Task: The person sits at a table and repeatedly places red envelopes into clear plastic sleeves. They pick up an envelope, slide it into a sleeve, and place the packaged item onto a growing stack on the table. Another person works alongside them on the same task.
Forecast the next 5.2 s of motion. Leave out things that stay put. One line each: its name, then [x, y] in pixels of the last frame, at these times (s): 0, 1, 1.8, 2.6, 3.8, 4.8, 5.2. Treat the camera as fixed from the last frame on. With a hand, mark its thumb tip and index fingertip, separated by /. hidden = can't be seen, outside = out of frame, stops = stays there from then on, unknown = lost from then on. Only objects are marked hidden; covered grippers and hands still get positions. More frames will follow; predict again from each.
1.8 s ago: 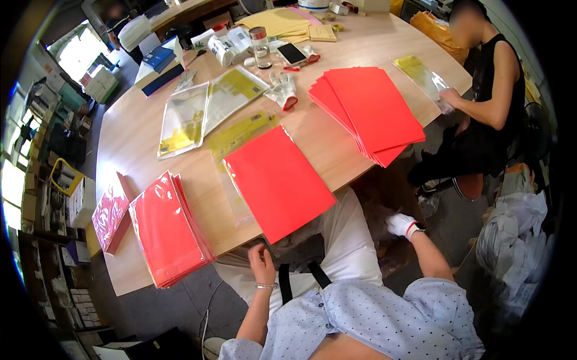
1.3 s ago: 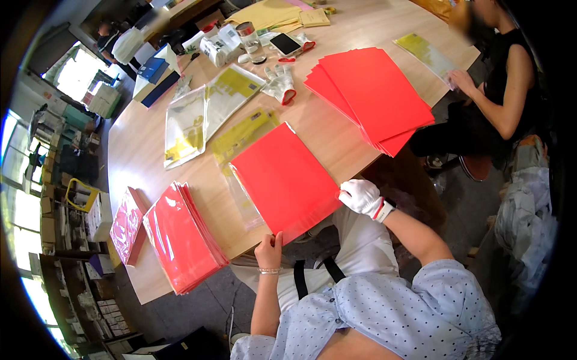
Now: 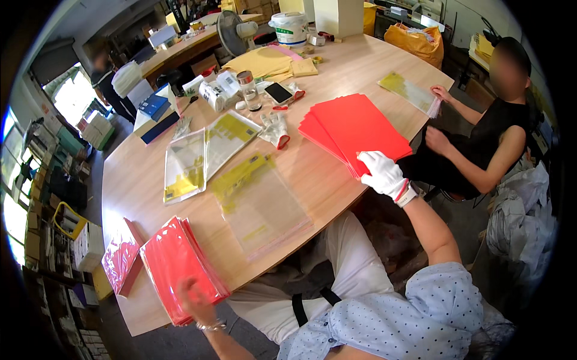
red envelope: [361, 130] [325, 250] [321, 236] [281, 216] [281, 218] [179, 273] [179, 273]
clear plastic sleeve: [261, 205] [254, 204] [261, 206] [281, 216] [281, 218] [179, 273] [179, 273]
left hand: [196, 286]/[187, 277] [247, 227]/[248, 227] [276, 242]/[253, 233] [291, 272]/[296, 265] [270, 268]/[274, 275] [159, 322]/[147, 323] [252, 254]/[249, 241]
right hand: [363, 175]/[361, 159] [384, 242]/[372, 237] [371, 252]/[363, 245] [312, 264]/[312, 262] [332, 222]/[337, 222] [285, 263]/[281, 258] [379, 174]/[378, 165]

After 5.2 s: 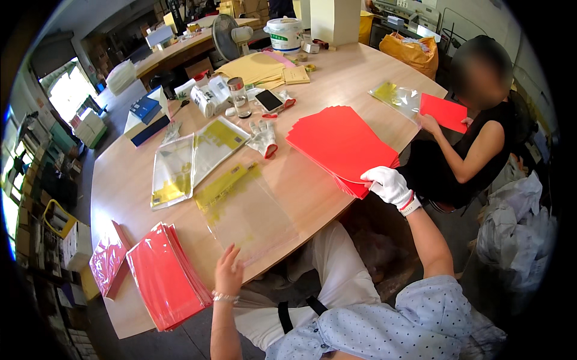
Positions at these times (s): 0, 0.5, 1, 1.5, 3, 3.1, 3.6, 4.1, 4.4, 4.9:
red envelope: [347, 146] [352, 176] [309, 250] [309, 242] [275, 226] [273, 226] [270, 229] [252, 246] [168, 261] [165, 278]
clear plastic sleeve: [246, 213] [246, 213] [245, 214] [246, 209] [275, 226] [273, 226] [270, 229] [252, 246] [168, 261] [165, 278]
left hand: [238, 262]/[236, 249] [242, 245]/[238, 244] [243, 243]/[233, 240] [250, 247]/[246, 239] [277, 288]/[287, 285] [274, 289]/[272, 285] [265, 276]/[265, 282] [230, 288]/[225, 285] [165, 312]/[159, 307] [150, 324]/[138, 325]
right hand: [369, 186]/[368, 177] [392, 190]/[387, 193] [356, 247]/[349, 245] [356, 255]/[351, 250] [395, 224]/[396, 227] [383, 251]/[381, 245] [323, 234]/[327, 231] [303, 265]/[295, 251] [224, 286]/[216, 277] [275, 254]/[269, 248]

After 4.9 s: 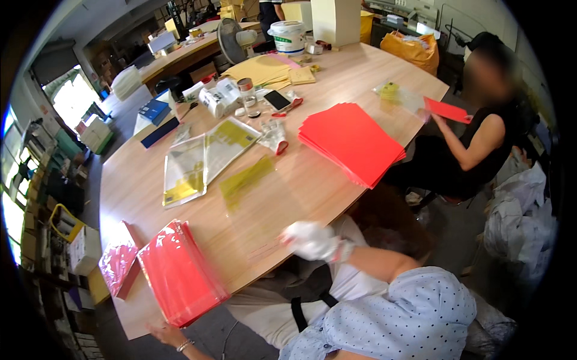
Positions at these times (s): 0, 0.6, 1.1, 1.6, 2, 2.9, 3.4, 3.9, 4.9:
red envelope: [356, 143] [363, 160] [354, 188] [326, 240] [329, 244] [283, 217] [282, 221] [281, 224] [280, 228]
clear plastic sleeve: [266, 207] [266, 207] [264, 204] [259, 200] [267, 204] [283, 218] [282, 221] [281, 224] [280, 228]
left hand: [159, 321]/[147, 322] [260, 238]/[257, 230] [256, 228]/[255, 227] [256, 240]/[258, 239] [301, 243]/[287, 232] [291, 273]/[298, 268] [281, 281]/[292, 277] [276, 283]/[288, 278] [268, 274]/[266, 270]
right hand: [290, 245]/[285, 239] [377, 211]/[378, 202] [400, 199]/[394, 189] [375, 247]/[371, 244] [377, 253]/[374, 254] [307, 268]/[307, 266] [383, 216]/[384, 214] [384, 204]/[383, 206] [331, 240]/[328, 227]

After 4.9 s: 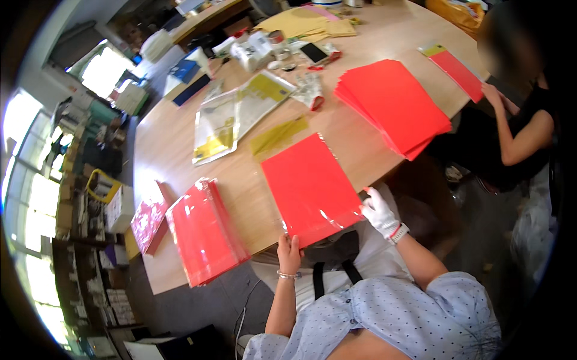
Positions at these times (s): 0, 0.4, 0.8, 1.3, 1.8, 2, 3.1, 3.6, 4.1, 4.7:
red envelope: [311, 189] [192, 238] [204, 229] stops
clear plastic sleeve: [311, 189] [192, 238] [204, 229] stops
red envelope: [397, 105] [397, 105] [397, 105] [404, 130] [404, 149] [363, 213] [341, 212] [311, 179] stops
clear plastic sleeve: hidden [292, 168] [292, 168] [292, 168] [294, 169] [291, 165] [334, 201] [308, 180] stops
left hand: [293, 236]/[292, 232] [185, 272]/[181, 264] [184, 270]/[173, 266] [286, 204]/[285, 193] [287, 188]/[284, 188] [286, 187]/[284, 186] [355, 225]/[352, 218] [316, 237]/[323, 231] [301, 241]/[318, 240] [297, 230]/[293, 237]
right hand: [363, 207]/[362, 193] [230, 253]/[229, 249] [373, 174]/[371, 160] [416, 181]/[419, 173] [440, 173]/[435, 162] [421, 209]/[412, 198] [381, 234]/[375, 236] [336, 234]/[336, 232] [444, 193]/[445, 194] [363, 196]/[370, 196]

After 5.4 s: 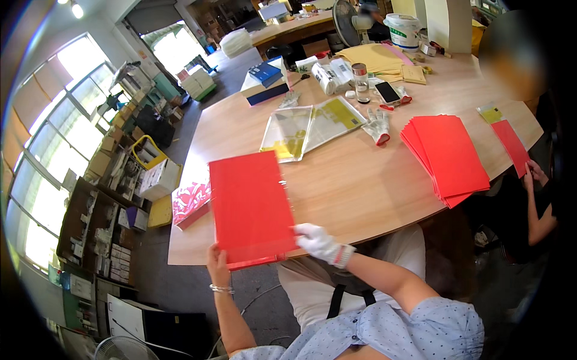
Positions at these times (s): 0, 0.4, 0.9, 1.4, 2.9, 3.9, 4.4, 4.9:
red envelope: [252, 209] [239, 217] stops
clear plastic sleeve: [252, 209] [239, 217] stops
stack of clear sleeves with yellow print: [287, 133] [287, 133] [287, 133] [286, 132] [301, 139] [301, 145] [316, 131] [319, 122]
left hand: [225, 251]/[222, 244] [216, 224]/[204, 212] [307, 134]/[301, 133] [303, 131]/[300, 132] [297, 143]/[284, 129] [275, 142]/[269, 143] [294, 118]/[288, 110] [325, 143]/[323, 140]
right hand: [299, 238]/[294, 231] [295, 239]/[290, 235] [340, 228]/[338, 231] [332, 257]/[331, 251] [342, 227]/[342, 226] [352, 215]/[354, 212] [352, 213]/[353, 213] [350, 219]/[349, 221]

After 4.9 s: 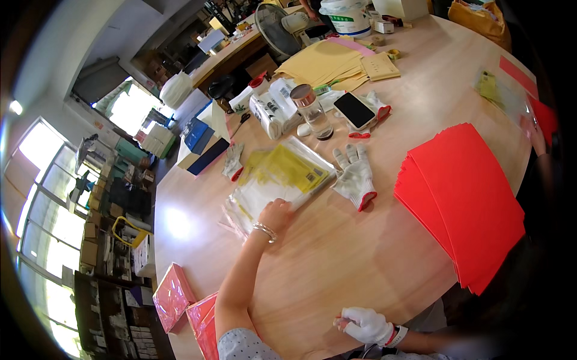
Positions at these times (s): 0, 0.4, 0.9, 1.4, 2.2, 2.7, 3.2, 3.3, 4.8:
stack of clear sleeves with yellow print: [273, 191] [279, 186] [301, 240] [338, 278] [325, 286] [328, 280] [314, 338] stops
red envelope: [467, 202] [467, 202] [467, 202] [467, 202] [467, 202] [467, 202] [473, 197] [474, 196] [399, 310]
left hand: [291, 212]/[287, 207] [283, 206]/[282, 202] [317, 254]/[312, 254] [305, 277]/[280, 269] [284, 276]/[272, 267] [285, 268]/[267, 258] outside outside [312, 311]/[305, 306]
right hand: [342, 324]/[342, 324] [342, 323]/[339, 322] [364, 285]/[357, 277] [374, 259]/[372, 247] [357, 267]/[354, 256] [353, 239]/[362, 227] [464, 276]/[470, 262] [465, 275]/[471, 264] [450, 331]/[446, 328]

